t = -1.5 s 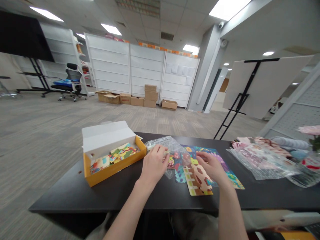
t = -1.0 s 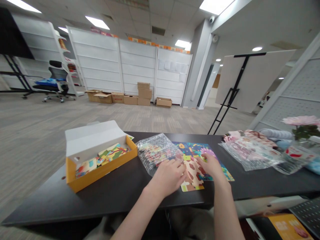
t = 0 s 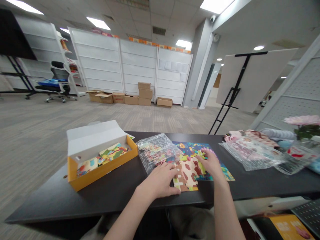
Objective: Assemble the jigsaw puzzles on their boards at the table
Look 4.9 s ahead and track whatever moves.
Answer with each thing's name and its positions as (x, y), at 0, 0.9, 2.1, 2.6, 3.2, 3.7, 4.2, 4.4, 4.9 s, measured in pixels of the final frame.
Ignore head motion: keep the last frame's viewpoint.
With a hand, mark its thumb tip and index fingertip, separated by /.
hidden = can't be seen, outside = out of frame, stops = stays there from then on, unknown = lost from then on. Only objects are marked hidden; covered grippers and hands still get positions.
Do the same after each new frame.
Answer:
left hand: (180, 194)/(179, 179) (179, 193)/(177, 180) (182, 190)/(180, 174) (178, 187)/(175, 176) (176, 186)/(173, 176) (183, 192)/(179, 180) stops
right hand: (198, 155)/(200, 151) (203, 151)/(204, 149) (196, 157)/(197, 156) (206, 163)/(207, 162) (201, 165)/(200, 166) (193, 157)/(195, 159) (190, 159)/(195, 159) (190, 155)/(196, 154) (195, 153)/(200, 154)

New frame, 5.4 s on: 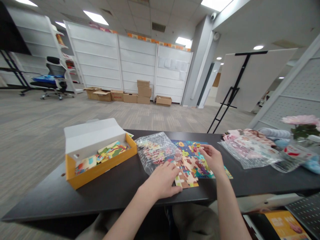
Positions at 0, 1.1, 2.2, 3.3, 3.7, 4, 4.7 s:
right hand: (200, 149)/(200, 148) (206, 162)/(204, 163) (194, 167)/(199, 164) (204, 159)/(205, 159) (216, 158)/(215, 157) (207, 154)/(206, 154) (191, 160)/(195, 158)

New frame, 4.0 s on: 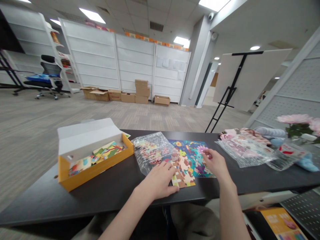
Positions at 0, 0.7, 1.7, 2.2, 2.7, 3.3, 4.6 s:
left hand: (178, 189)/(175, 177) (178, 189)/(176, 175) (178, 188)/(176, 175) (178, 189)/(176, 175) (177, 189)/(174, 178) (179, 182)/(176, 176) (184, 186)/(185, 176)
right hand: (204, 154)/(203, 154) (188, 159)/(192, 158) (183, 154)/(184, 150) (182, 157)/(186, 153) (214, 156)/(215, 156) (189, 172)/(188, 168) (210, 152)/(210, 152)

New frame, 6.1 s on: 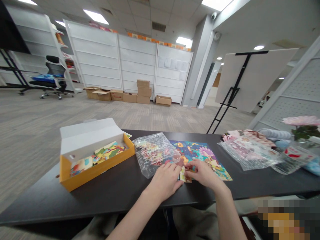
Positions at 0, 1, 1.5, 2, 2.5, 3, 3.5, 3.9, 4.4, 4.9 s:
clear plastic bag of puzzle pieces: (154, 153) (154, 153) (154, 153) (155, 149) (156, 151) (157, 147) (158, 153) (160, 154) (163, 158) (162, 161)
cow picture puzzle pieces: (186, 174) (212, 165) (206, 165) (202, 163) (198, 161) (172, 155) (170, 162) hidden hidden hidden
left hand: (182, 182)/(181, 173) (181, 182)/(182, 168) (181, 181)/(182, 171) (171, 166)/(173, 160) (155, 153)/(156, 156) (167, 155)/(170, 157) (164, 161)/(167, 162) (169, 161)/(170, 163) (179, 192)/(179, 162) (170, 176)/(168, 151)
right hand: (186, 172)/(186, 172) (215, 159)/(215, 160) (204, 161)/(208, 168) (198, 163)/(202, 157) (196, 159)/(198, 155) (165, 152)/(167, 156) (167, 153)/(165, 151) (183, 158)/(187, 162) (182, 150)/(183, 152) (172, 151)/(171, 154)

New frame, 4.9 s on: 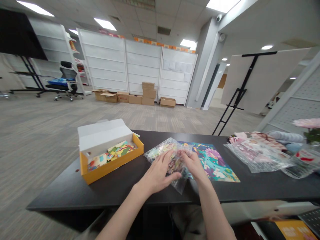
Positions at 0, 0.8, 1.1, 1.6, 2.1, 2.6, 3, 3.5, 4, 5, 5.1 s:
clear plastic bag of puzzle pieces: (170, 160) (192, 156) (167, 140) (137, 127) (107, 138) (110, 141) stops
empty clear plastic bag: (257, 157) (257, 157) (257, 157) (257, 157) (257, 157) (257, 157) (257, 157) (257, 157) (258, 153) (181, 140) (182, 143)
left hand: (179, 175)/(176, 151) (180, 156)/(180, 152) (162, 144)/(155, 139) (150, 144)/(140, 137) (148, 147)/(143, 146) (149, 147)/(146, 147) (148, 145)/(147, 146) (151, 146)/(149, 145) (159, 147)/(158, 144) (162, 148)/(161, 148) (162, 153)/(165, 152)

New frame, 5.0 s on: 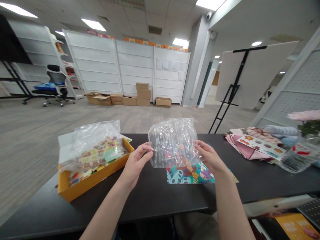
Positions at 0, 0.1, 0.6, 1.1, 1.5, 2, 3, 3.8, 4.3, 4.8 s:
blue forest animal jigsaw puzzle: (198, 166) (198, 166) (198, 166) (198, 162) (201, 161) (209, 163) stops
empty clear plastic bag: (173, 143) (174, 146) (168, 162) (154, 147) (153, 146) (156, 149) stops
teal corner puzzle piece: (171, 179) (171, 179) (171, 179) (171, 179) (173, 180) (182, 177) (185, 173) (180, 181) hidden hidden
left hand: (153, 153)/(152, 153) (153, 159)/(156, 157) (157, 175)/(161, 170) (156, 161)/(152, 159) (155, 164)/(154, 161) (158, 173)/(153, 166) (186, 177)/(185, 173) (180, 183)/(179, 180) (196, 181)/(193, 174) (196, 183)/(194, 173)
right hand: (194, 145)/(192, 143) (194, 145)/(192, 143) (192, 148)/(191, 145) (171, 171)/(171, 167) (169, 178)/(167, 163) (181, 171)/(178, 165) (194, 174)/(192, 171) (195, 174)/(194, 169) (196, 165)/(197, 169) (197, 167)/(197, 169)

